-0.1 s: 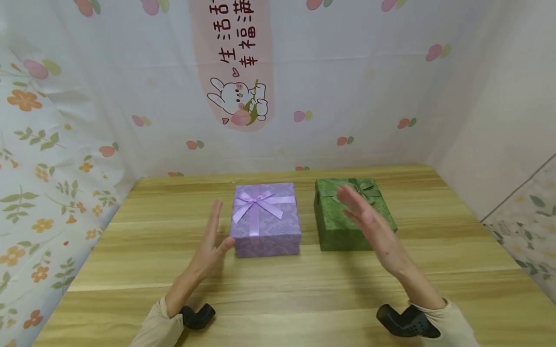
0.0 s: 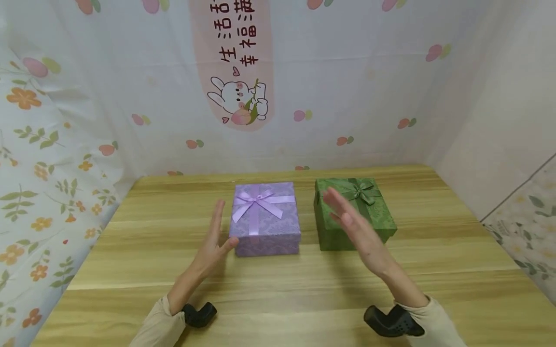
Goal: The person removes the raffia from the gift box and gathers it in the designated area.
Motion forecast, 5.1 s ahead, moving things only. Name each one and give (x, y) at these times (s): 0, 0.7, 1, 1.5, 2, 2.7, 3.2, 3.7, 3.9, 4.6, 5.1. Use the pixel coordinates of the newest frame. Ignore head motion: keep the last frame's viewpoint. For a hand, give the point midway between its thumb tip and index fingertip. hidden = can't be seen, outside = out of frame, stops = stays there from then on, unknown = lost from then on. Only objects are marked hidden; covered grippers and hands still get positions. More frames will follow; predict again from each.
purple box lid with ribbon bow: (265, 210) (265, 211) (264, 210) (265, 209) (265, 211) (265, 210) (264, 208) (264, 207) (264, 204) (261, 199) (261, 197)
left hand: (231, 218) (244, 226) (245, 225) (244, 226) (244, 226) (244, 224) (242, 222) (242, 222) (242, 221) (240, 219) (227, 215)
right hand: (340, 199) (292, 223) (292, 223) (293, 224) (294, 224) (294, 223) (294, 223) (294, 221) (293, 218) (295, 215) (298, 215)

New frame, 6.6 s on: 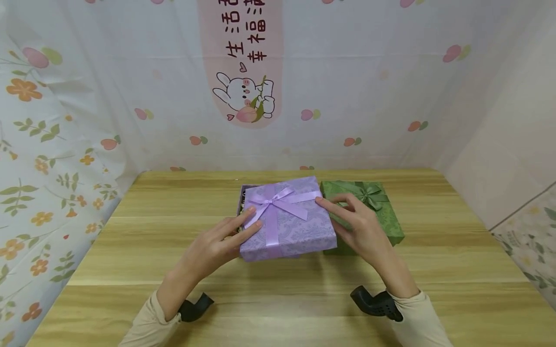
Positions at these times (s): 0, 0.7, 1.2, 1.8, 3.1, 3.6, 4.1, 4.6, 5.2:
purple box lid with ribbon bow: (286, 217) (284, 217) (286, 222) (289, 208) (281, 211) (274, 210) (272, 211) (267, 210) (249, 215)
left hand: (255, 238) (251, 227) (244, 222) (242, 224) (241, 222) (237, 220) (234, 219) (229, 216) (207, 222)
right hand: (327, 212) (328, 213) (324, 216) (328, 220) (335, 202) (321, 213) (317, 216) (311, 214) (294, 225)

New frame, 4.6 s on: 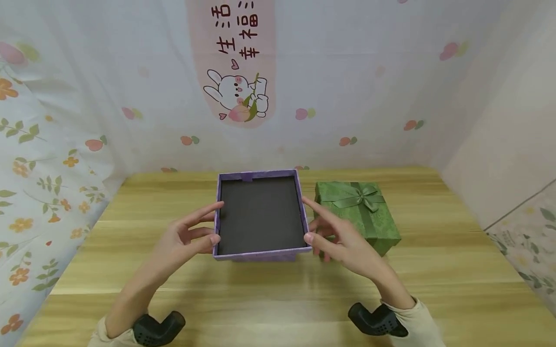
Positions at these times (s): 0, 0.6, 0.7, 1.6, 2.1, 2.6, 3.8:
purple box lid with ribbon bow: (261, 214) (242, 220) (232, 222) (193, 236) (187, 239) (182, 244) (178, 250)
left hand: (221, 221) (198, 228) (190, 231) (153, 247) (146, 247) (139, 258) (140, 259)
right hand: (307, 218) (288, 230) (282, 232) (237, 247) (228, 250) (221, 252) (209, 263)

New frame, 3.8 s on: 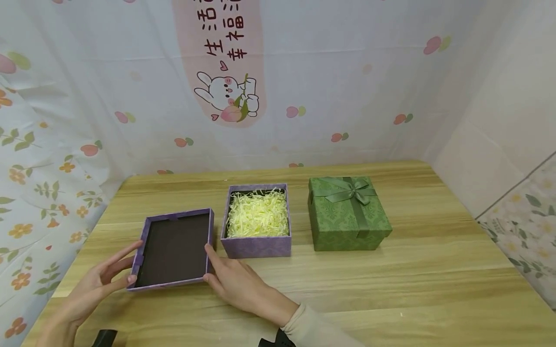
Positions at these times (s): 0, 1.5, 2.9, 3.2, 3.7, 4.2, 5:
left hand: (138, 259) (148, 261) (158, 245) (169, 243) (187, 236) (244, 217) (284, 222)
right hand: (205, 261) (213, 271) (284, 191) (280, 195) stops

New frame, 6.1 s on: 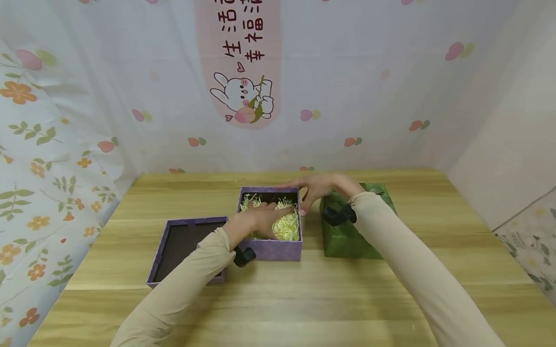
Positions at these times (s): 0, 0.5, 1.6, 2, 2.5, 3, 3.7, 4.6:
bunch of yellow raffia: (272, 222) (274, 221) (274, 227) (273, 226) (267, 219) (249, 218) (218, 222) (170, 239)
left hand: (290, 226) (280, 227) (282, 233) (279, 231) (277, 224) (253, 213) (224, 218) (174, 229)

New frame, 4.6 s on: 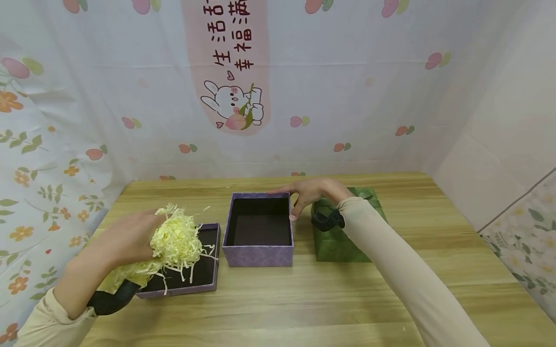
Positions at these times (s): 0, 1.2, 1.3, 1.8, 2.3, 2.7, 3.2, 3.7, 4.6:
bunch of yellow raffia: (159, 247) (221, 296) (230, 298) (260, 303) (265, 298) (264, 302) (261, 306) stops
left hand: (163, 237) (230, 282) (240, 287) (269, 290) (280, 293) (284, 298) (274, 276) (267, 239) (337, 221)
right hand: (280, 206) (280, 206) (281, 205) (280, 206) (280, 206) (280, 205) (281, 198) (353, 182) (384, 221)

